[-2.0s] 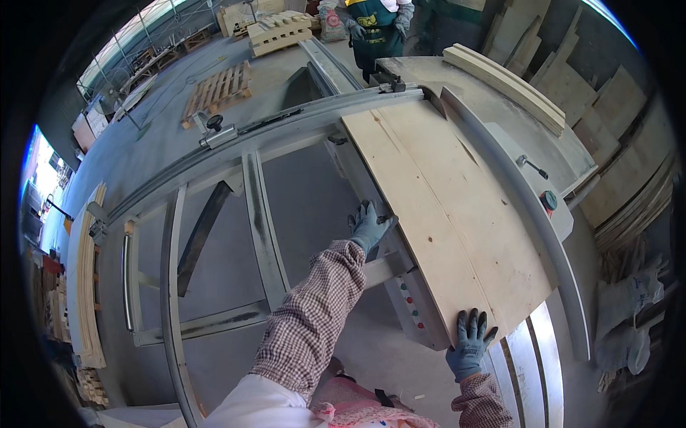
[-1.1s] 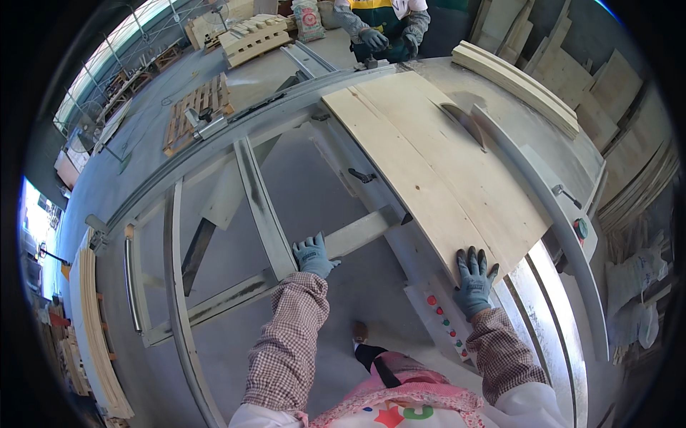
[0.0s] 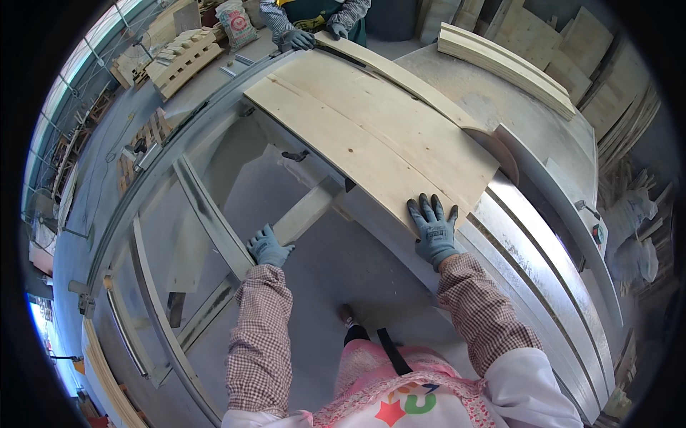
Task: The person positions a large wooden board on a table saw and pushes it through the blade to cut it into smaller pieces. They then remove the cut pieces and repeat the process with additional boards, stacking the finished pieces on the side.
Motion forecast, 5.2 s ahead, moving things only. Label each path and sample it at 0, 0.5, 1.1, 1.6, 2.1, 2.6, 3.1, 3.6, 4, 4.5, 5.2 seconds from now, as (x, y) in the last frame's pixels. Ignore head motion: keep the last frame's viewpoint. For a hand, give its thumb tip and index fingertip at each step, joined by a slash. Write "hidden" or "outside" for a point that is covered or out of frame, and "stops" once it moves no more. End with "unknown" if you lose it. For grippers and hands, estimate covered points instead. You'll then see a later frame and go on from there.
large plywood board: (375, 131) (363, 150) (353, 141) (334, 131) (458, 234) (544, 267) (558, 260) (543, 242) (506, 207) (435, 157) (388, 121)
saw's metal sliding table carriage: (209, 214) (212, 200) (206, 198) (203, 196) (273, 290) (355, 361) (355, 361) (350, 355) (305, 314) (244, 261) (230, 206)
left hand: (292, 248)/(265, 225) (281, 228)/(257, 207) (278, 222)/(257, 200) (270, 209)/(249, 191) (413, 286)/(381, 274) (506, 285)/(482, 279) (525, 287)/(507, 278) (510, 264)/(490, 255) (466, 223)/(439, 210) (398, 229)/(366, 211) (312, 250)/(283, 222)
right hand: (419, 238)/(412, 202) (410, 274)/(409, 237) (422, 264)/(414, 232) (402, 250)/(402, 217) (516, 360)/(526, 338) (554, 364)/(563, 346) (561, 349)/(570, 329) (554, 335)/(562, 313) (530, 309)/(537, 283) (483, 272)/(488, 240) (433, 206)/(435, 179)

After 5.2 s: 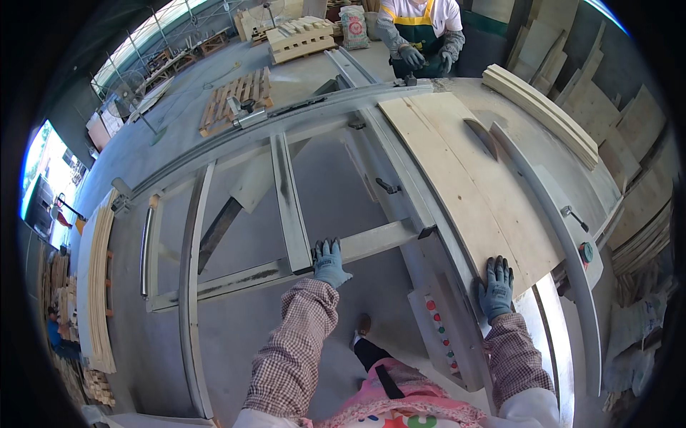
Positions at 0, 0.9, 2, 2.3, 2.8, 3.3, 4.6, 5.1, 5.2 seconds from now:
large plywood board: (472, 182) (463, 174) (465, 182) (467, 187) (469, 220) (471, 225) (571, 343) (572, 331) (570, 331)
saw's metal sliding table carriage: (289, 198) (263, 188) (272, 194) (276, 198) (277, 219) (275, 229) (314, 386) stops
left hand: (350, 276)/(334, 238) (316, 252)/(303, 222) (334, 266)/(317, 231) (336, 271)/(320, 236) (346, 302)/(329, 263) (348, 312)/(329, 280) (529, 341)/(515, 320) (534, 328)/(521, 307) (532, 327)/(518, 307)
right hand: (481, 282)/(494, 257) (458, 270)/(473, 243) (468, 298)/(477, 276) (470, 306)/(476, 284) (479, 355)/(488, 335) (484, 368)/(493, 350) outside outside/(559, 423) outside/(557, 422)

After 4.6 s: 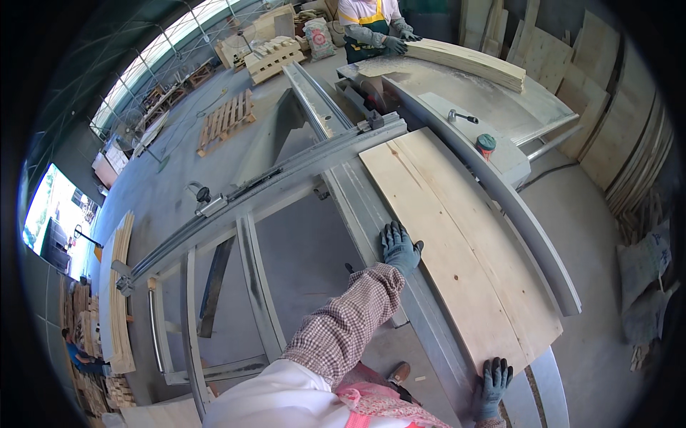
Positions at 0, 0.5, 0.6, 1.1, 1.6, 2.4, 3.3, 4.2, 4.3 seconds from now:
large plywood board: (466, 241) (468, 231) (466, 232) (450, 213) (418, 181) (360, 124) (356, 100) (332, 108) (330, 107)
saw's metal sliding table carriage: (257, 284) (257, 284) (257, 284) (257, 264) (250, 229) (250, 185) (252, 164) (248, 161) (247, 160)
left hand: (422, 243)/(400, 224) (426, 233)/(406, 214) (425, 233)/(404, 215) (412, 213)/(392, 198) unknown
right hand: (481, 382)/(491, 363) (487, 367)/(496, 346) (485, 366)/(494, 345) (471, 342)/(474, 323) (438, 290)/(440, 269) (378, 191)/(375, 174) (366, 154)/(368, 136) (340, 166)/(340, 158) (338, 163)/(337, 153)

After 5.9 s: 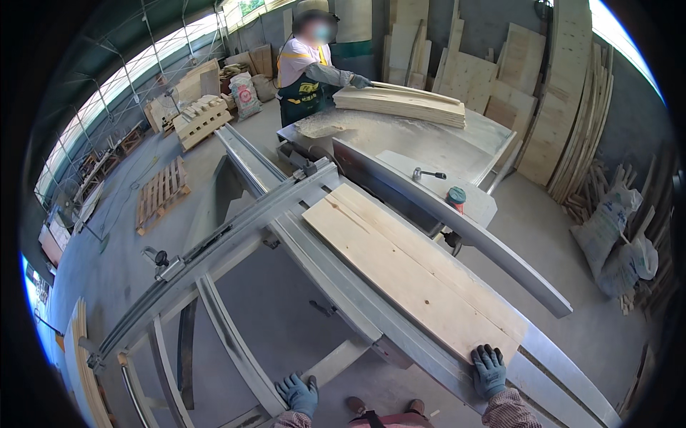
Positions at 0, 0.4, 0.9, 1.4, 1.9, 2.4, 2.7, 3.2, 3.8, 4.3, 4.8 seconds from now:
large plywood board: (416, 273) (454, 305) (473, 324) (463, 318) (461, 278) (458, 270) (457, 271) (448, 275) (387, 238) (304, 191) (299, 179)
saw's metal sliding table carriage: (234, 342) (262, 388) (286, 423) (246, 382) (246, 382) (246, 382) (271, 382) (266, 385) (217, 322) (172, 261) (178, 245)
left hand: (312, 380)/(296, 375) (348, 421)/(331, 412) (412, 382)/(393, 369) (427, 330)/(401, 320) (429, 285)/(407, 274) (427, 277)/(408, 267) unknown
right hand: (474, 373)/(474, 353) (508, 400)/(509, 383) (514, 405)/(517, 389) (513, 403)/(518, 388) (516, 367)/(518, 349) (516, 355)/(514, 339) (515, 356)/(509, 343) (503, 361)/(497, 346) (442, 312)/(433, 297) (347, 253)/(339, 239) (334, 232)/(328, 217)

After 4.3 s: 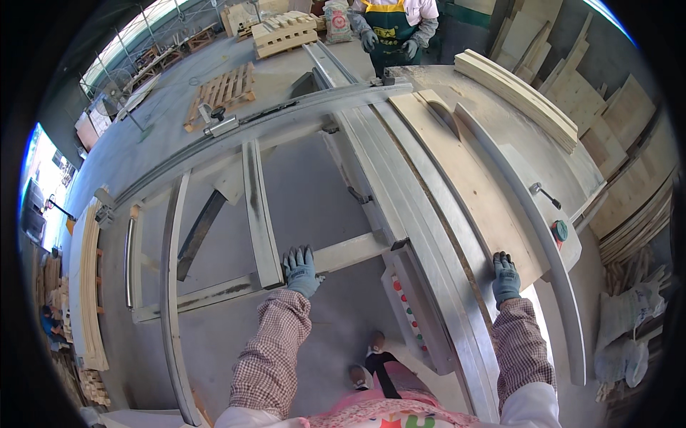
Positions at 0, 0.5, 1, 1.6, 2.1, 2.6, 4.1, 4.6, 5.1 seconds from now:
large plywood board: (477, 180) (466, 157) (490, 166) (488, 178) (480, 226) (448, 211) (480, 237) (497, 211) (494, 184)
saw's metal sliding table carriage: (259, 209) (269, 183) (304, 183) (310, 194) (285, 205) (251, 170) (299, 197) (286, 212) (291, 208)
left hand: (325, 279)/(308, 247) (325, 243)/(312, 215) (352, 242)/(340, 215) (357, 248)/(344, 222) (336, 257)/(324, 231) (309, 230)/(295, 201) (366, 265)/(351, 242) (463, 199)/(451, 182) (472, 173)/(456, 157)
right hand: (503, 276)/(499, 255) (491, 241)/(488, 220) (506, 238)/(502, 221) (507, 246)/(504, 226) (494, 316)/(495, 296) (481, 339)/(484, 320) (517, 350)/(537, 340) (525, 314)/(545, 305) (528, 285)/(548, 274)

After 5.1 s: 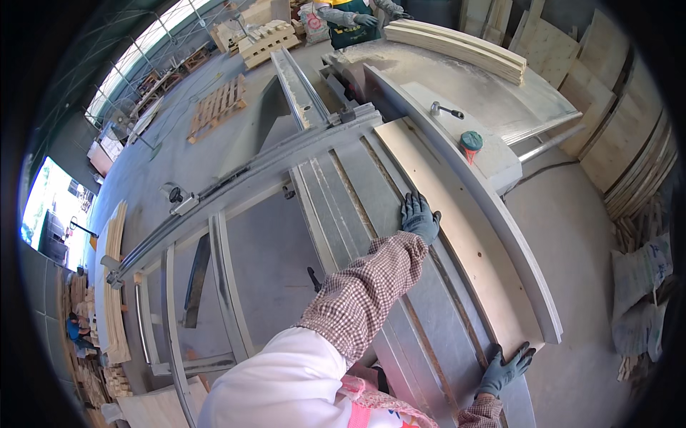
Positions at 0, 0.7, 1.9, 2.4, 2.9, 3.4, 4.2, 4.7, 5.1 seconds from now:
large plywood board: (466, 227) (469, 232) (451, 180) (450, 163) (455, 158) (457, 157) (449, 147) (448, 149) (453, 152)
saw's metal sliding table carriage: (227, 284) (226, 282) (225, 239) (229, 211) (243, 215) (240, 212) (237, 208) stops
right hand: (503, 351)/(530, 341) (510, 372)/(513, 376) (500, 311)/(508, 322) (499, 268)/(506, 283) (506, 262)/(507, 278) (506, 260)/(507, 276) (499, 250)/(501, 266) (488, 240)/(498, 255) (489, 245)/(495, 261)

